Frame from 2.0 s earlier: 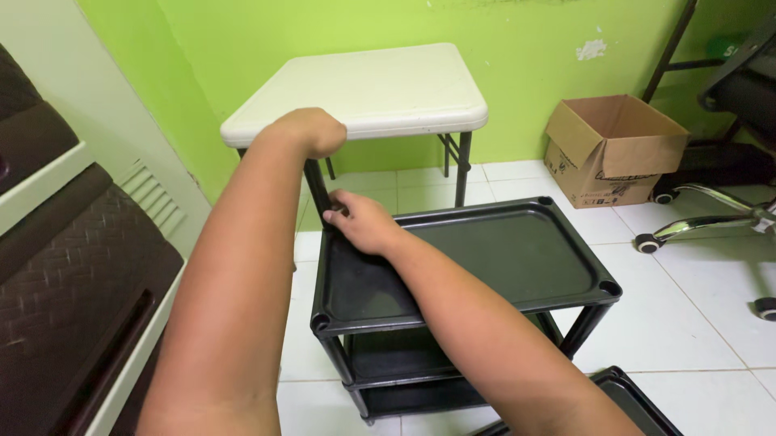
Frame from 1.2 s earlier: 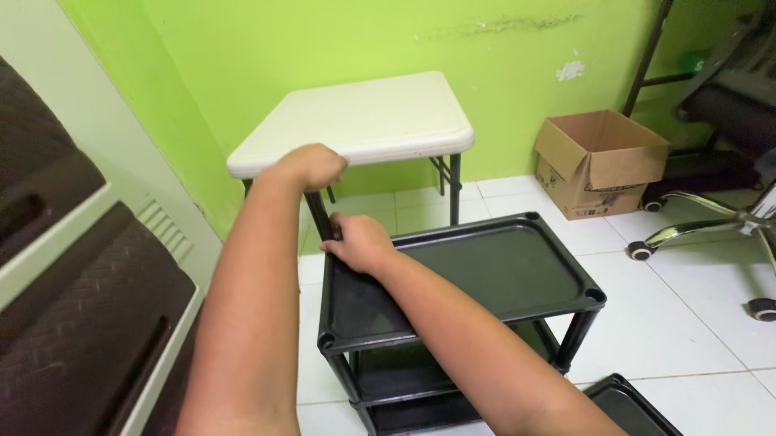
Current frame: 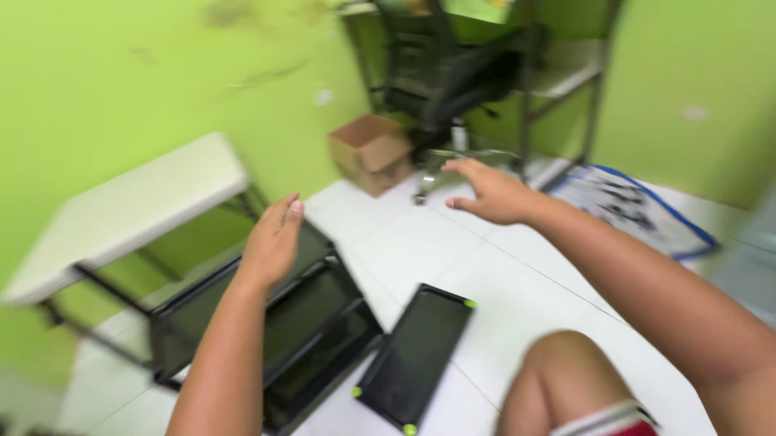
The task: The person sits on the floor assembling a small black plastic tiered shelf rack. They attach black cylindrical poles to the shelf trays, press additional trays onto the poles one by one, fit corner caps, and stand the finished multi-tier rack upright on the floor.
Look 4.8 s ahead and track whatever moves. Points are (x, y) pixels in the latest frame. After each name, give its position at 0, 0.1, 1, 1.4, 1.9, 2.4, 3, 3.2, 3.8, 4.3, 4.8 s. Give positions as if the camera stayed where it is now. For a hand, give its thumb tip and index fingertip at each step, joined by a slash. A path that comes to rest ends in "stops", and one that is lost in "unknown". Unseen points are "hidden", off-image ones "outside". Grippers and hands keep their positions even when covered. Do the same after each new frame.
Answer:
black plastic pole: hidden hidden outside outside (698, 281) (584, 237) (266, 239) (153, 259) (54, 315) (24, 335) (44, 327)
left hand: (297, 206)/(294, 194) (355, 202)/(354, 192) (753, 421)/(715, 416) outside (620, 300)/(614, 291) (521, 250)/(518, 233) (266, 277)/(250, 262) (193, 296)/(181, 285) (160, 332)/(150, 326) (165, 342)/(154, 340) (169, 305)/(177, 307)
right hand: (448, 204)/(445, 167) (521, 198)/(521, 164) outside (765, 377)/outside (719, 296)/(725, 307) (583, 278)/(579, 269) (346, 190)/(355, 186) (234, 191)/(246, 188) (99, 269)/(93, 254) (73, 296)/(62, 285) (31, 308)/(69, 315)

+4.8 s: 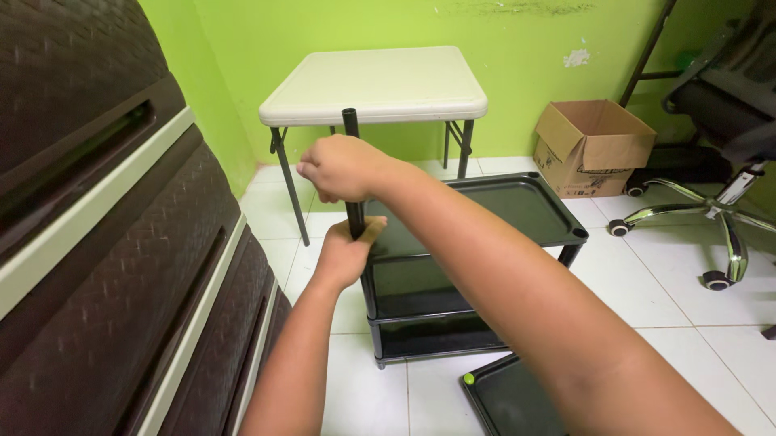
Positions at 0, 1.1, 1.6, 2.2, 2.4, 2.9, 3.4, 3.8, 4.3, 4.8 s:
left hand: (383, 222)/(382, 225) (376, 237)/(392, 226) (372, 242)/(389, 226) (372, 239)/(371, 219) (368, 248)/(339, 219) (469, 260)/(475, 204) outside outside outside outside
right hand: (302, 164)/(320, 186) (294, 146)/(316, 172) (366, 169)/(356, 140) (392, 218)/(391, 160) (501, 283)/(496, 234) (676, 320)/(678, 268) outside outside outside outside

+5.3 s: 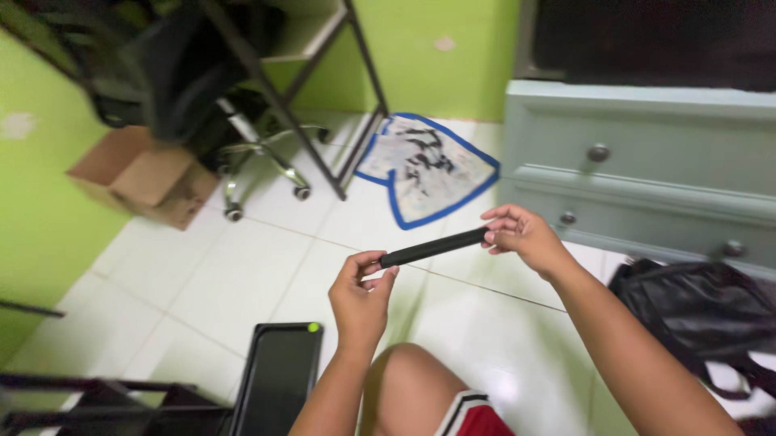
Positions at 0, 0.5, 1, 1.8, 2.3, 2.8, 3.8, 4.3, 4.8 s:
black plastic pole: (434, 247) (118, 312) outside outside outside outside outside outside outside
left hand: (394, 268)/(382, 255) (123, 322)/(116, 318) outside outside outside outside outside (37, 310)/outside (467, 309)/(458, 276)
right hand: (491, 234)/(486, 221) (287, 222)/(290, 217) outside outside outside outside outside (337, 125)/(342, 125) (654, 218)/(628, 230)

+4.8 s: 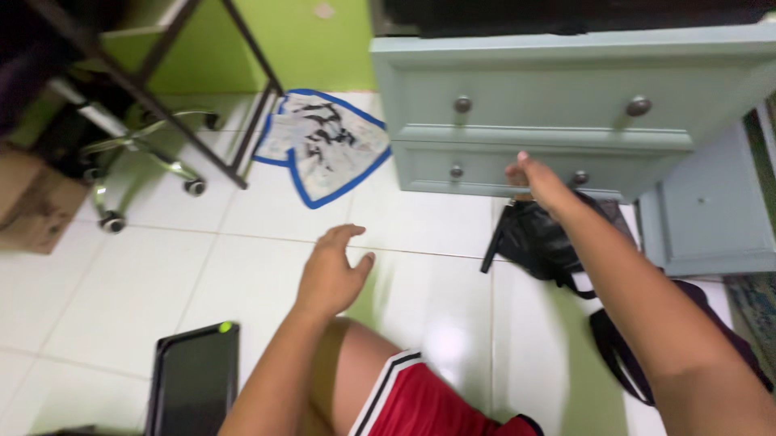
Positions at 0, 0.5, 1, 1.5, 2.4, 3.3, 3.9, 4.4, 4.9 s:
black plastic pole: (495, 240) (494, 249) (487, 258) (391, 184) (35, 341) outside outside outside outside
left hand: (369, 256)/(359, 229) (491, 292)/(459, 272) (487, 306)/(457, 289) (359, 229)/(346, 211) (66, 408)/(46, 399) outside outside outside outside
right hand: (521, 157)/(506, 171) (503, 218)/(502, 215) (499, 225)/(498, 224) (436, 163)/(431, 152) (40, 275)/(42, 254) outside outside outside outside

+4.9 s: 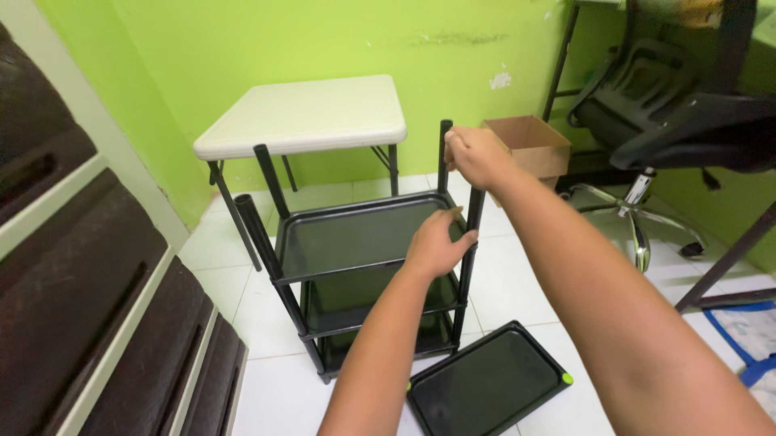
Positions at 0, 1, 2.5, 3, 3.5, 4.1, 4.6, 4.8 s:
black tray with green corner caps: (490, 386) (486, 391) (518, 217) (415, 67) (364, 127) (357, 143) stops
left hand: (475, 234)/(460, 209) (419, 392)/(397, 379) (373, 268)/(352, 236) (235, 96)/(233, 90) (232, 145)/(227, 134) (239, 162)/(236, 150) stops
right hand: (451, 132)/(450, 154) (552, 360)/(569, 352) unknown

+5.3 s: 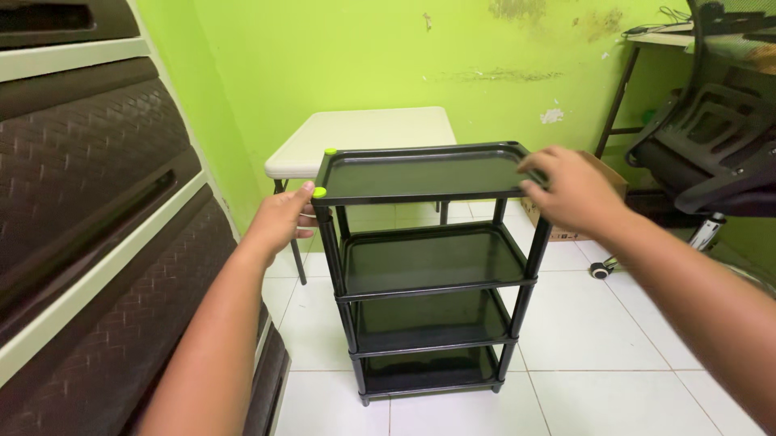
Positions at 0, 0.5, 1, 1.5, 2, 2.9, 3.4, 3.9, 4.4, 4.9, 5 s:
left hand: (307, 185)/(321, 200) (338, 233)/(338, 223) (337, 232)/(337, 225) (335, 230)/(335, 220) (335, 229)/(336, 220) (337, 232)/(338, 228) (340, 238)/(341, 236) (332, 222)/(285, 189) (525, 206)/(525, 166) (532, 210)/(544, 184) (525, 213)/(542, 186)
right hand: (523, 187)/(523, 170) (331, 212)/(308, 191) (327, 203)/(303, 186) (327, 211)/(303, 193) (312, 180)/(293, 163) (299, 183)/(294, 167) (303, 200)/(304, 187) (479, 141)/(487, 111) (554, 166)/(544, 151) (546, 178)/(527, 166) (547, 178)/(526, 166)

